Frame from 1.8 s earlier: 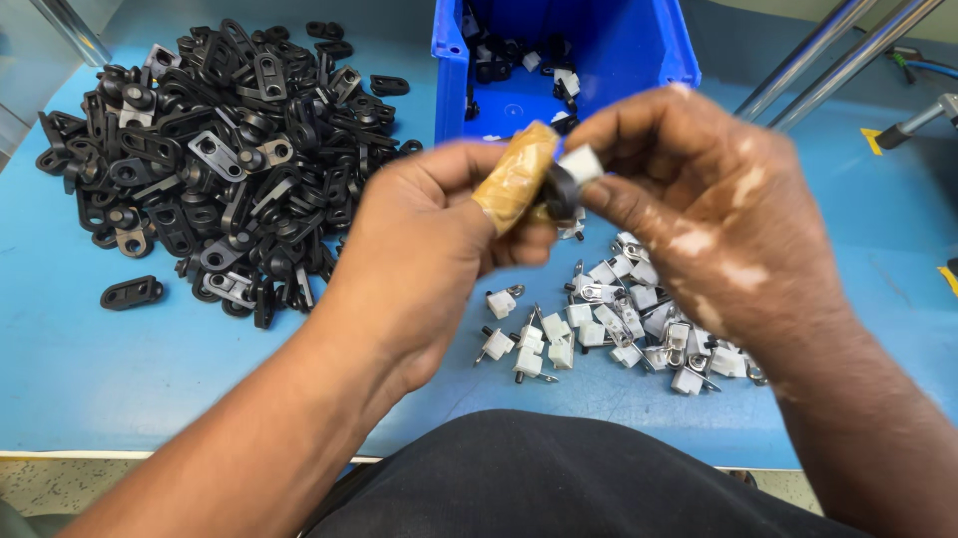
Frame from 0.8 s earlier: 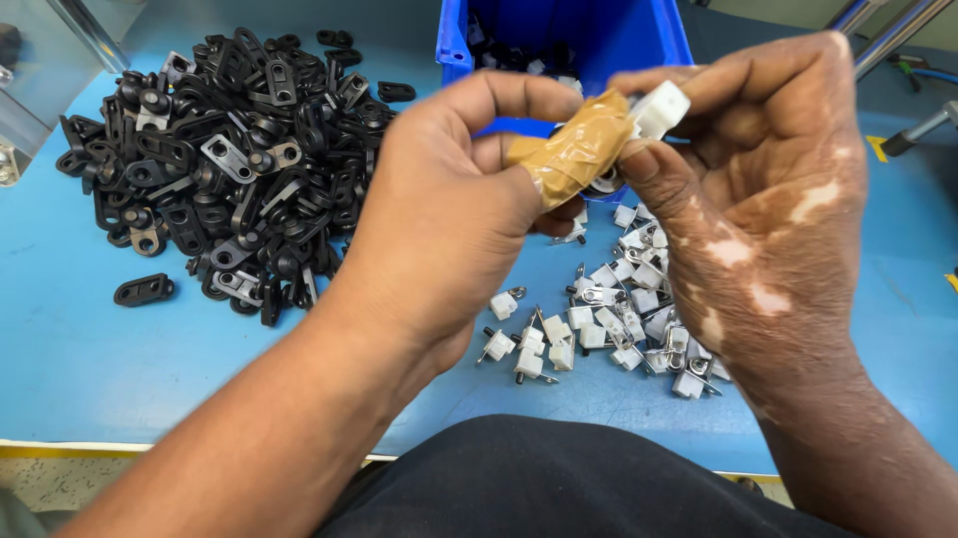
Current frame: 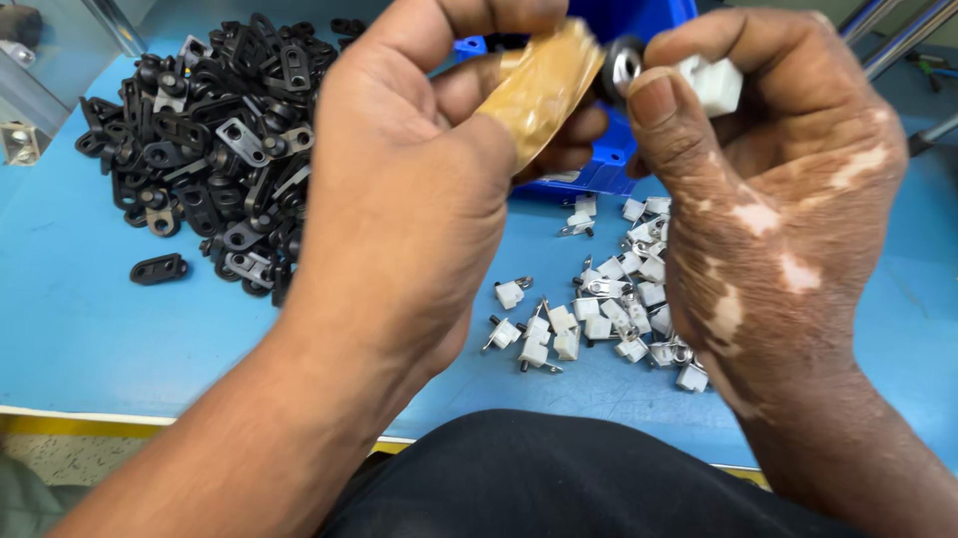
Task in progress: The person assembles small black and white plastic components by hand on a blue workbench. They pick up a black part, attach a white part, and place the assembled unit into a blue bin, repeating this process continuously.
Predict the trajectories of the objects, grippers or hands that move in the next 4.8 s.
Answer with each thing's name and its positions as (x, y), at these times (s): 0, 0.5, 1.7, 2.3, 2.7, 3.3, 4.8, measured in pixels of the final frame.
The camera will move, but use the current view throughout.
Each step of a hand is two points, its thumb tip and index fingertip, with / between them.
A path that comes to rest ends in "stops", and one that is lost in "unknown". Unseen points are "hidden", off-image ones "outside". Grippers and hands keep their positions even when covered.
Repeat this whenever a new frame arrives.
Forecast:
white plastic block with metal tab: (709, 85) (586, 136) hidden hidden hidden hidden hidden
white plastic block with metal tab: (509, 293) (509, 293) (509, 293) (558, 208) (553, 172) (556, 128) (575, 72)
black oblong plastic link: hidden hidden hidden (472, 229) (541, 211) (536, 151) hidden
left hand: (603, 43)/outside (568, 77)/outside (399, 245)/(393, 223) (471, 231)/(486, 213) (495, 188)/(524, 181) (520, 178)/(543, 110) (505, 50)/(495, 15)
right hand: (645, 108)/(671, 86) (565, 145)/(638, 92) (523, 266)/(518, 242) (557, 219)/(550, 203) (553, 202)/(561, 162) (553, 153)/(556, 122) (535, 74)/(572, 63)

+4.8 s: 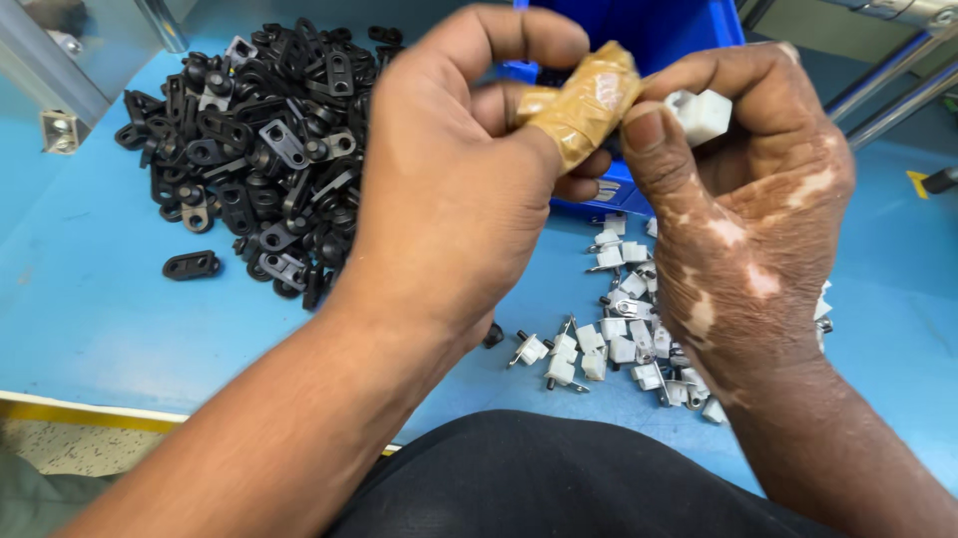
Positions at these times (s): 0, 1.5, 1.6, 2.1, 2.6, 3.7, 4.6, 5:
white plastic block with metal tab: (699, 115) (590, 192) (613, 118) hidden hidden hidden hidden hidden
handful of assembled black and white parts: hidden hidden hidden hidden hidden (594, 149) (587, 141) (594, 26)
left hand: (602, 83)/(590, 48) (500, 228)/(507, 207) (505, 192)/(479, 156) (533, 131)/(500, 46) (509, 146)/(497, 39) (509, 151)/(497, 40) (507, 124)/(462, 50) (432, 78)/(504, 108)
right hand: (629, 108)/(661, 97) (576, 212)/(602, 182) (586, 147)/(612, 125) (518, 71)/(516, 53) (574, 65)/(571, 57) (555, 157)/(560, 162) (544, 130)/(539, 132) outside

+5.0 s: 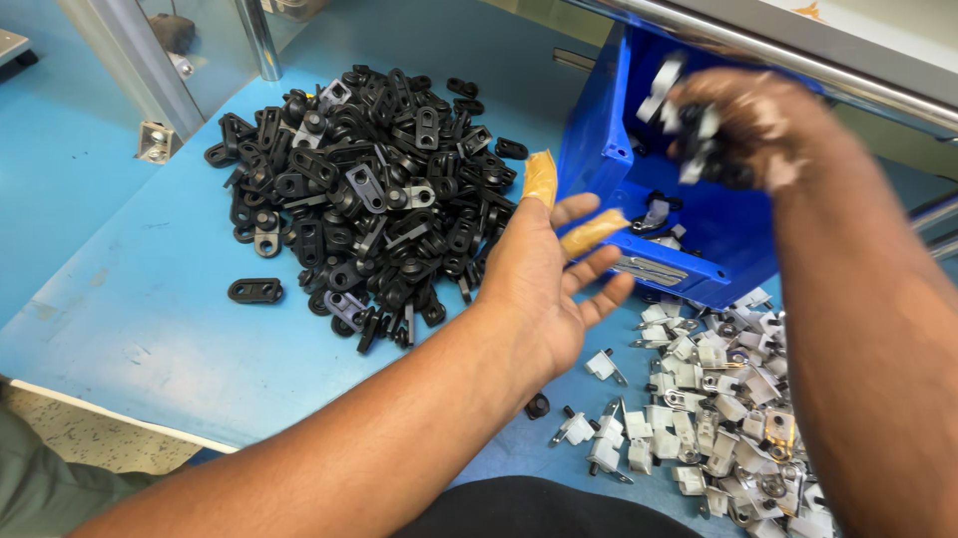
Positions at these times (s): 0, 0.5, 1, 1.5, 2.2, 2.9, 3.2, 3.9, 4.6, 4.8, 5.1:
handful of assembled black and white parts: (698, 134) (512, 271) (12, 158) (52, 158) outside stops
handful of assembled black and white parts: hidden hidden hidden hidden hidden (648, 224) (767, 97) (471, 323) (176, 231) (158, 225) (233, 217)
left hand: (542, 167)/(600, 198) (464, 206)/(580, 218) outside/(34, 97) (54, 122)/(67, 143) (271, 219)/(271, 189) (335, 238)/(373, 243) (478, 175)/(551, 221) (454, 247)/(510, 260) (111, 173)/(195, 157) (91, 167)/(181, 147) (178, 141)/(263, 135)
right hand: (700, 84)/(689, 93) (492, 298)/(517, 235) (651, 192)/(699, 150) (648, 244)/(653, 229) (632, 248)/(622, 200) (639, 239)/(636, 204) (741, 107)/(754, 54) (659, 225)/(668, 217) (600, 148)/(595, 142) (659, 112)/(659, 108) (680, 116)/(687, 103)

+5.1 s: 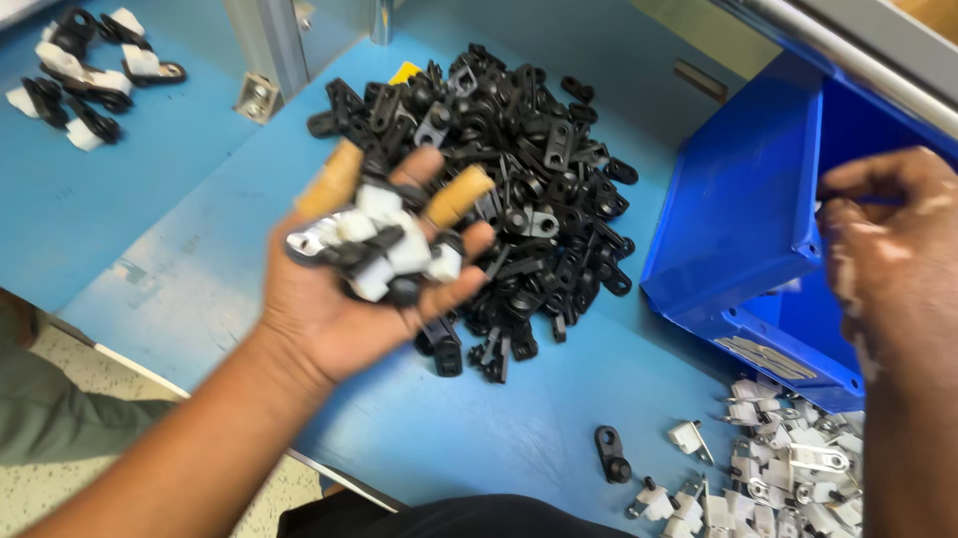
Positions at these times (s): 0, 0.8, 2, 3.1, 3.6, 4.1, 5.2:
handful of assembled black and white parts: (377, 242) (327, 264) (146, 127) (163, 146) stops
pile of black plastic links: (486, 194) (486, 194) (486, 194) (493, 194) (491, 211) (493, 210) (507, 226)
left hand: (337, 148)/(428, 155) (281, 166)/(391, 168) (147, 92)/(112, 66) (533, 325)/(465, 226) (535, 348)/(465, 255) (554, 383)/(521, 291) (480, 261)/(495, 216)
right hand: (860, 197)/(871, 183) (692, 197)/(691, 182) (296, 356)/(341, 261) (555, 290)/(612, 278) (606, 305)/(628, 281) (591, 333)/(611, 321) (674, 416)/(682, 382)

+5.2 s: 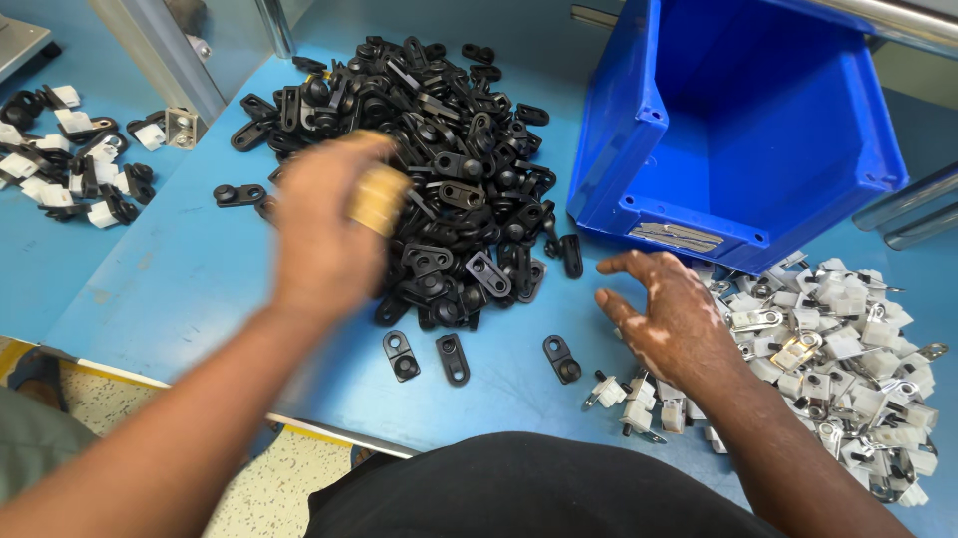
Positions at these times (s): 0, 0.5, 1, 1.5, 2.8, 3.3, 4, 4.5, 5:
white plastic block with metal tab: hidden (626, 327) (627, 316) (645, 322) (612, 350) (703, 338) (690, 317) (698, 313) (704, 335)
black oblong plastic link: (238, 194) (255, 210) hidden hidden hidden hidden hidden hidden hidden
left hand: (374, 199)/(370, 153) (274, 209)/(255, 185) (431, 202)/(422, 166) (378, 194)/(396, 153) (309, 173)/(298, 168) (310, 86)/(287, 63) (361, 104)/(338, 80) (554, 137)/(532, 110) (344, 100)/(325, 78)
right hand: (600, 305)/(608, 277) (607, 335)/(600, 317) (610, 315)/(603, 317) (627, 332)/(627, 322) (585, 360)/(588, 349) (679, 353)/(674, 339) (672, 319)/(671, 317) (685, 322)/(676, 314) (682, 344)/(675, 333)

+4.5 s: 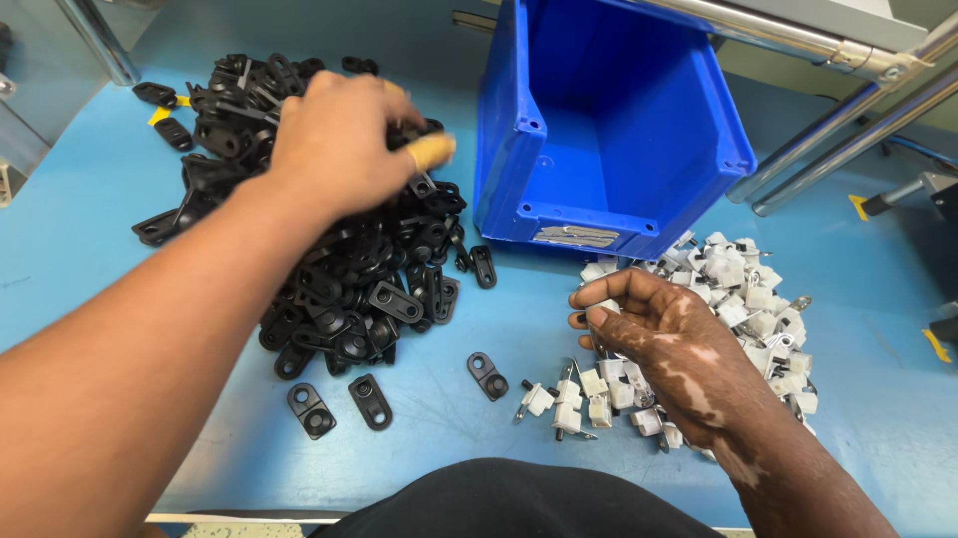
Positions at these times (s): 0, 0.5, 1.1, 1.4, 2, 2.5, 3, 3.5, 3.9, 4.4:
white plastic block with metal tab: (603, 311) (612, 330) (607, 318) (595, 316) (589, 316) (591, 330) (615, 324) (605, 325) (606, 344) (624, 341)
pile of black plastic links: (322, 217) (318, 211) (314, 221) (312, 220) (339, 224) (342, 220) (319, 226) (330, 224) (335, 230) (335, 230)
left hand: (440, 152)/(414, 125) (201, 129)/(175, 106) (285, 41)/(267, 34) (332, 44)/(334, 62) (480, 91)/(473, 58) (373, 127)/(374, 82) (400, 78)/(400, 71) (404, 74)/(422, 70) (372, 53)/(396, 49) (423, 92)/(436, 81)
right hand: (592, 323)/(584, 315) (593, 343)/(587, 333) (588, 328)/(584, 322) (579, 325)/(575, 320) (574, 327)/(566, 318) (575, 341)/(570, 332) (594, 331)/(589, 330) (588, 338)/(581, 329) (587, 352)/(581, 346) (602, 342)/(601, 351)

